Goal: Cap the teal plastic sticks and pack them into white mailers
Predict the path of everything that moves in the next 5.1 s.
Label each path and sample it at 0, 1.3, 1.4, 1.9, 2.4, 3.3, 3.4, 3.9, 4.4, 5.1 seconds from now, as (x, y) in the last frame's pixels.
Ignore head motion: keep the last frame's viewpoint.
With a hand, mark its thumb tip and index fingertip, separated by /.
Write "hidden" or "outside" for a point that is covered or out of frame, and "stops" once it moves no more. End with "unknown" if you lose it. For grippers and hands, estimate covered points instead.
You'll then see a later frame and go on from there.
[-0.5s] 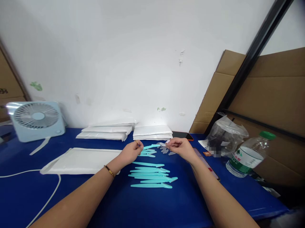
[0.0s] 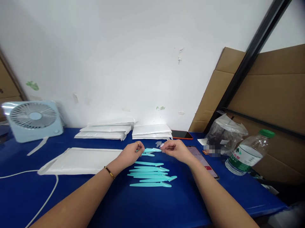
teal plastic stick: hidden hidden hidden hidden (151, 164) (151, 164) (151, 164) (155, 154) (156, 153) (154, 138)
teal plastic stick: (148, 163) (146, 158) (146, 158) (145, 158) (145, 157) hidden hidden hidden hidden hidden
left hand: (143, 149)/(142, 151) (143, 158)/(144, 160) (143, 158)/(144, 160) (141, 157)/(143, 160) (147, 164)/(146, 162) (144, 154)/(142, 156) (144, 154)/(142, 157) (142, 155)/(143, 156) (147, 160)/(145, 165) (150, 148)/(149, 151)
right hand: (165, 150)/(163, 149) (163, 161)/(162, 159) (161, 162)/(160, 159) (163, 159)/(162, 158) (170, 149)/(166, 149) (165, 155)/(164, 154) (164, 156)/(163, 155) (163, 152)/(160, 150) (168, 150)/(162, 148) (171, 136)/(170, 136)

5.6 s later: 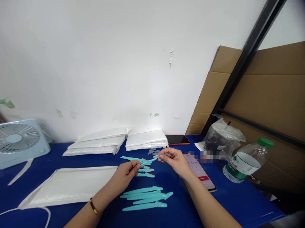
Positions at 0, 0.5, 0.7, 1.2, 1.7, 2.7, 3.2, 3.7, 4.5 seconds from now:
teal plastic stick: hidden hidden (142, 195) (142, 195) (142, 195) (141, 195) (139, 184) (138, 180) (142, 180)
teal plastic stick: (145, 190) (145, 190) (145, 190) (142, 184) (140, 165) hidden hidden hidden hidden
teal plastic stick: (142, 165) (141, 167) (139, 170) hidden hidden hidden hidden hidden hidden
left hand: (140, 164)/(140, 171) (139, 166)/(141, 168) (139, 171)/(141, 166) (142, 182)/(140, 184) (139, 167)/(138, 170) (143, 188)/(144, 184) (141, 184)/(140, 183) (137, 179)/(137, 184) (145, 196)/(145, 194)
right hand: (162, 156)/(160, 154) (162, 157)/(159, 155) (169, 157)/(164, 155) (166, 162)/(161, 158) (163, 155)/(164, 155) (160, 160)/(158, 160) (163, 166)/(162, 166) (161, 176)/(159, 176) (163, 158)/(159, 159)

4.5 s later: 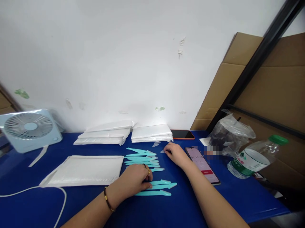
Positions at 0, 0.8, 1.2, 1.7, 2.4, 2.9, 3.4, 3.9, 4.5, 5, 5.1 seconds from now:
teal plastic stick: (151, 193) (151, 193) (151, 193) (151, 193) (151, 193) (151, 193) (151, 193) (151, 191) (149, 179) stops
teal plastic stick: (158, 187) (158, 187) (158, 187) (153, 178) (148, 171) (148, 172) stops
teal plastic stick: (152, 183) (146, 169) (146, 168) hidden hidden hidden hidden hidden hidden hidden hidden
left hand: (150, 184)/(150, 182) (142, 169)/(142, 172) (146, 171)/(148, 167) (148, 179)/(147, 179) (142, 172)/(144, 172) (140, 170)/(139, 176) (143, 173)/(143, 177) (150, 193)/(150, 188) (148, 182)/(147, 182) stops
right hand: (167, 151)/(163, 151) (172, 168)/(168, 170) (166, 167)/(165, 168) (165, 149)/(160, 143) (166, 152)/(166, 155) (170, 161)/(166, 162) (168, 170)/(167, 173) (175, 162)/(174, 163) (178, 174)/(175, 176) (174, 176)/(173, 174) (173, 176)/(172, 177)

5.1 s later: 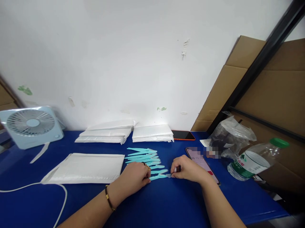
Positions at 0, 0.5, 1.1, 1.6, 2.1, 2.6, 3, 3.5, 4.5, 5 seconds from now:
white padded mailer: (86, 168) (86, 168) (86, 168) (86, 168) (86, 168) (86, 168) (86, 168) (82, 170) (124, 180) (126, 179)
bunch of teal plastic sticks: hidden hidden (149, 163) (151, 168) (154, 155) (156, 184) (157, 181) (168, 179) (166, 171) (161, 175)
left hand: (149, 180)/(148, 181) (149, 181)/(148, 181) (150, 185)/(150, 157) (148, 172)/(149, 167) (156, 162)/(156, 160) (157, 175)/(155, 175) (154, 183)/(153, 181) (134, 172)/(130, 154) (119, 194)/(128, 166) (121, 194)/(132, 171)
right hand: (173, 176)/(172, 177) (172, 176)/(172, 177) (165, 183)/(160, 160) (154, 173)/(152, 167) (146, 161)/(144, 147) (155, 192)/(150, 194) (164, 193)/(161, 185) (162, 192)/(166, 191) (170, 179)/(173, 179) (173, 178)/(169, 175)

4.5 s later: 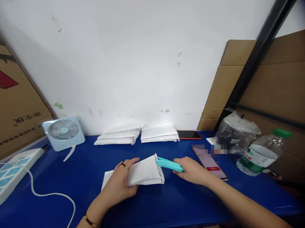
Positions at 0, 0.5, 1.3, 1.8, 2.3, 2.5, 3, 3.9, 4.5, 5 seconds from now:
white padded mailer: (136, 174) (138, 173) (148, 158) (154, 158) (150, 185) (151, 174) (125, 130) (155, 131) (158, 133) (161, 134)
white padded mailer: hidden hidden hidden hidden hidden hidden (108, 136) (113, 135) (154, 138) (151, 138)
left hand: (133, 183)/(139, 160) (135, 182)/(142, 164) (155, 157)/(151, 142) (148, 162)/(153, 158) (150, 221)/(163, 213) (150, 194)/(160, 186) (96, 144)/(100, 141) (121, 137)/(125, 135) (158, 152)/(147, 134) (161, 130)/(158, 135)
right hand: (176, 172)/(180, 172) (179, 171)/(176, 168) (163, 146)/(149, 132) (167, 167)/(165, 165) (171, 215)/(167, 206) (171, 199)/(163, 186) (138, 105)/(143, 108) (170, 132)/(167, 131) (157, 124)/(155, 121) (171, 141)/(165, 142)

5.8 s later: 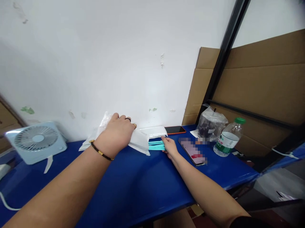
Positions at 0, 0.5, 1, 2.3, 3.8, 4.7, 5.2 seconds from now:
white padded mailer: (125, 135) (108, 131) hidden (90, 161) stops
bunch of teal plastic sticks: (156, 146) (151, 153) (147, 159) (161, 166) stops
teal plastic stick: hidden hidden hidden (150, 154) (144, 147) stops
teal plastic stick: hidden hidden hidden (146, 158) (146, 149) (147, 153) (145, 150)
left hand: (138, 122)/(133, 130) (123, 125)/(119, 129) unknown
right hand: (162, 136)/(162, 143) (158, 142)/(161, 147) (158, 143)/(161, 147) (162, 149)/(161, 148) (158, 144)/(158, 145) (157, 152)/(159, 152) (162, 155)/(162, 153)

